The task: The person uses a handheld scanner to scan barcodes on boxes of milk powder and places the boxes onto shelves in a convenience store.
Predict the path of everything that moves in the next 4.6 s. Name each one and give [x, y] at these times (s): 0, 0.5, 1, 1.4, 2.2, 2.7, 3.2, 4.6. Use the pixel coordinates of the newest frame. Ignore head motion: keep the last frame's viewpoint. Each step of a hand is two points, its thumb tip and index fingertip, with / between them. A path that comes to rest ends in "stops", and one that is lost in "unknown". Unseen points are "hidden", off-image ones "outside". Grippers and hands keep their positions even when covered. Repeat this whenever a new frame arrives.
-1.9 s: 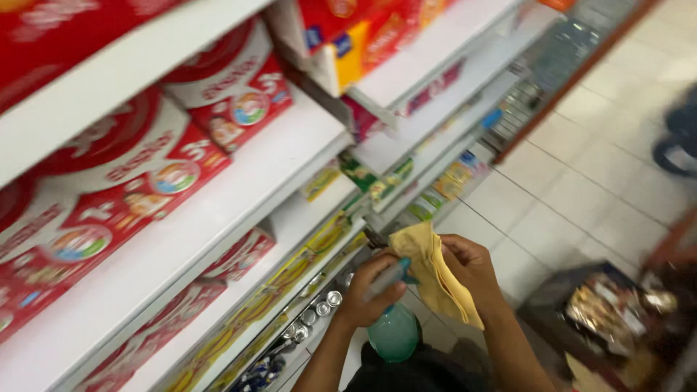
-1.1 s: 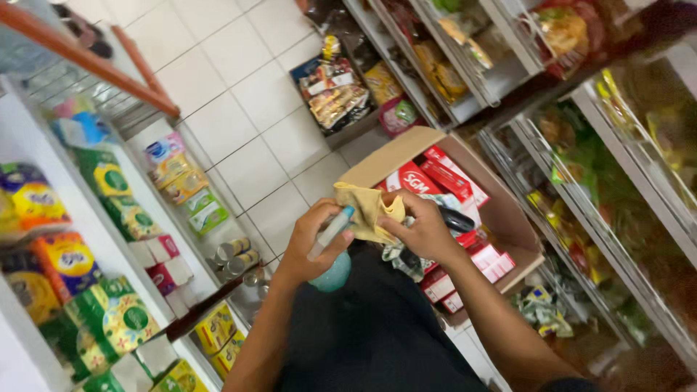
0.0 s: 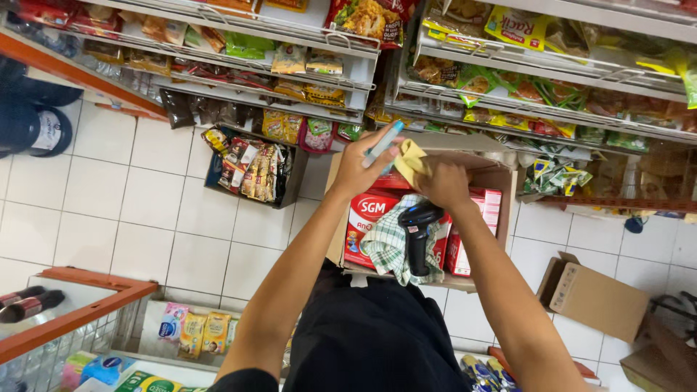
light blue spray bottle: [380, 156] [389, 165] [397, 159] [403, 164] [399, 159] stops
yellow cloth: [411, 163] [414, 169] [423, 169] [415, 174] [395, 185] stops
black handheld barcode scanner: [418, 223] [418, 223] [418, 223] [418, 223] [369, 216] [401, 190] [420, 200] [342, 221]
green and white checkered cloth: [392, 240] [392, 240] [392, 240] [392, 240] [348, 241] [365, 222] [377, 222] hidden
red SGM Ananda 6-12 milk box: [368, 223] [368, 223] [368, 223] [368, 223] [368, 223] [368, 223] [310, 207] [247, 270]
left hand: [398, 151]/[396, 123] [389, 144]/[393, 130] [392, 145]/[390, 121] [390, 165]/[389, 154] [353, 206]/[344, 191] [343, 204]/[339, 192] [343, 222]/[308, 176] [243, 194]/[247, 171]
right hand: [415, 175]/[421, 162] [414, 189]/[420, 169] [421, 178]/[422, 160] [402, 182]/[412, 155] [357, 236]/[375, 201] [382, 208]/[393, 197] [395, 214]/[402, 205] [319, 234]/[329, 201]

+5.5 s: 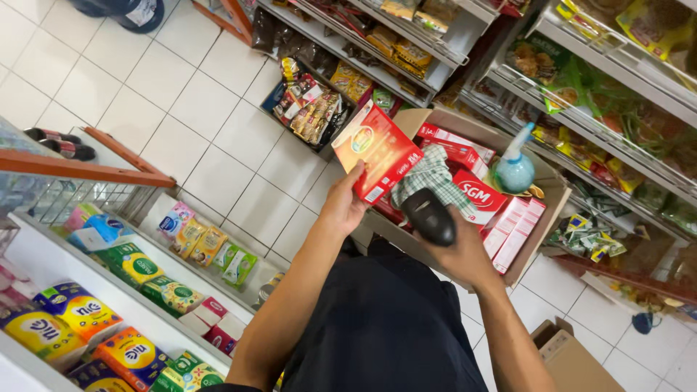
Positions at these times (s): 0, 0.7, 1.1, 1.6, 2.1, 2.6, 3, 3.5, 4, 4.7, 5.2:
black handheld barcode scanner: [429, 217] [395, 247] [394, 241] [403, 196] [285, 244] [174, 295] [131, 342] outside outside outside outside
red SGM Ananda 6-12 milk box: [376, 151] [353, 173] [361, 172] [311, 211] [215, 282] outside outside outside outside outside outside
left hand: [358, 162]/[370, 163] [333, 185]/[352, 180] [343, 178]/[357, 180] [302, 232]/[295, 206] [215, 311]/[236, 251] outside outside outside outside outside outside
right hand: [420, 238]/[432, 217] [411, 268]/[400, 241] [382, 267]/[389, 255] [376, 225]/[384, 204] [266, 288]/[261, 267] [195, 353]/[197, 329] [173, 377]/[146, 363] outside outside outside outside

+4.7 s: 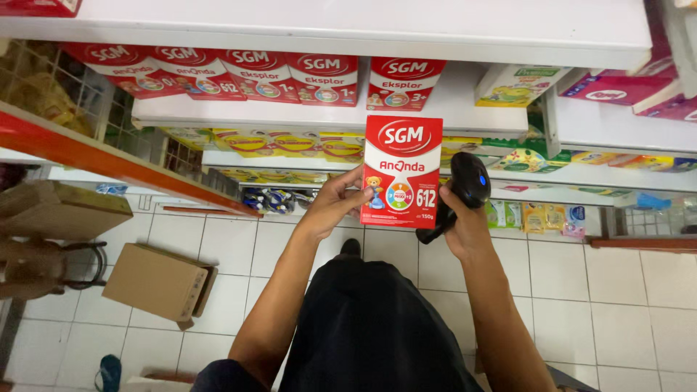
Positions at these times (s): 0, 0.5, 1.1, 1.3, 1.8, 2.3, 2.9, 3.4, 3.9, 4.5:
black handheld barcode scanner: [468, 181] [436, 183] [337, 170] [290, 162] [258, 155] [251, 139] [245, 131] [247, 138] [273, 149] [444, 268]
red SGM Ananda 6-12 milk box: [401, 172] [369, 180] [265, 166] [211, 158] [181, 150] [169, 122] [177, 100] [168, 100] [176, 86] [176, 86]
left hand: [372, 191]/[371, 162] [344, 197]/[343, 175] [253, 188]/[236, 168] [210, 181]/[193, 168] [192, 175]/[166, 157] [183, 152]/[155, 135] [218, 147]/[167, 117] [233, 162]/[190, 121] [239, 162]/[219, 139] [404, 244]/[407, 245]
right hand: [443, 192]/[451, 186] [408, 199]/[416, 185] [313, 197]/[319, 171] [270, 189]/[278, 180] [238, 179]/[249, 173] [230, 161]/[243, 162] [226, 152]/[239, 140] [233, 156]/[241, 144] [254, 164]/[258, 151] [424, 261]/[428, 256]

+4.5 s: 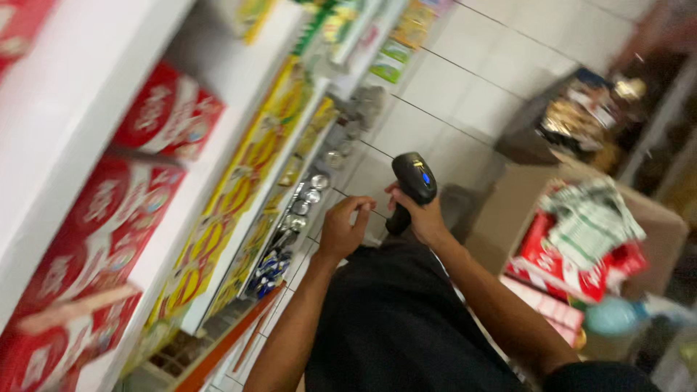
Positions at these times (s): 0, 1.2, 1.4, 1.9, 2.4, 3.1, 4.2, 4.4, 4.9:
black handheld barcode scanner: [414, 180] [616, 289] [633, 276] [587, 262] [581, 227] [519, 236] [419, 189] [389, 207] [323, 264]
red SGM Ananda 0-6 milk box: [558, 265] [590, 233] [598, 229] [570, 203] [553, 152] [557, 146] [360, 259] [332, 290] [238, 384]
left hand: [369, 204]/[372, 201] [528, 243]/[560, 214] [526, 250]/[574, 217] [523, 201]/[532, 189] [490, 159]/[497, 162] [509, 150]/[521, 157] [375, 274]/[339, 259] [334, 298]/[302, 271] [275, 372]/[244, 354]
right hand: [396, 194]/[395, 186] [580, 266]/[592, 272] [587, 261]/[601, 263] [556, 253]/[573, 245] [550, 225]/[551, 215] [496, 247]/[510, 238] [396, 228]/[382, 187] [390, 230]/[354, 217] [319, 302]/[310, 276]

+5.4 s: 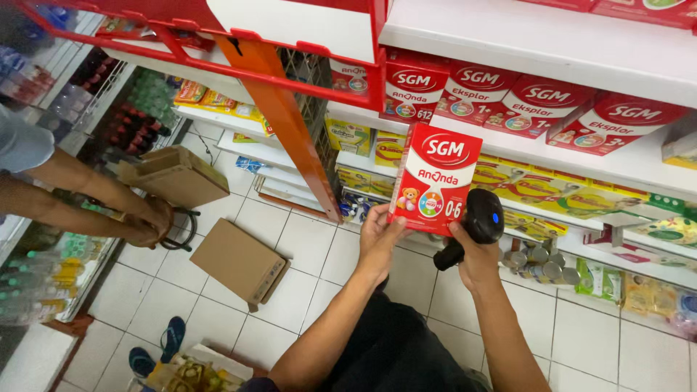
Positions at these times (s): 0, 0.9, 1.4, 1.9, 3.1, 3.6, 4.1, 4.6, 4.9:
black handheld barcode scanner: [482, 217] [431, 185] [422, 157] [406, 127] [395, 118] [399, 114] [399, 112] [401, 116] [422, 126]
red SGM Ananda 0-6 milk box: [435, 180] [386, 146] [373, 131] [345, 109] [322, 82] [320, 80] [321, 77] [330, 76] [330, 76]
left hand: [404, 219]/[397, 207] [350, 190]/[346, 181] [386, 163]/[341, 149] [386, 122]/[351, 112] [364, 93]/[340, 90] [361, 88]/[335, 84] [363, 90]/[350, 81] [370, 96]/[356, 82] [389, 112]/[384, 100]
right hand: [454, 226]/[465, 212] [401, 199]/[411, 192] [395, 163]/[404, 159] [387, 137]/[392, 123] [385, 134]/[390, 124] [384, 126]/[389, 119] [384, 124]/[390, 115] [386, 128]/[393, 113] [404, 134]/[412, 132]

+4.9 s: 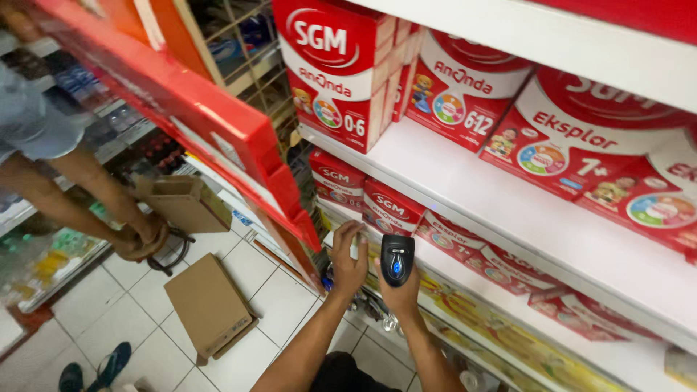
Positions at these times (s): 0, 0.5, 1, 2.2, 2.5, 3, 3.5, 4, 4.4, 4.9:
black handheld barcode scanner: [396, 259] outside outside outside outside outside outside outside outside outside
left hand: [362, 240]/[361, 227] [495, 365]/[499, 366] outside outside outside outside outside outside outside outside
right hand: [376, 261]/[385, 261] outside/[503, 391] outside outside outside outside outside outside outside outside

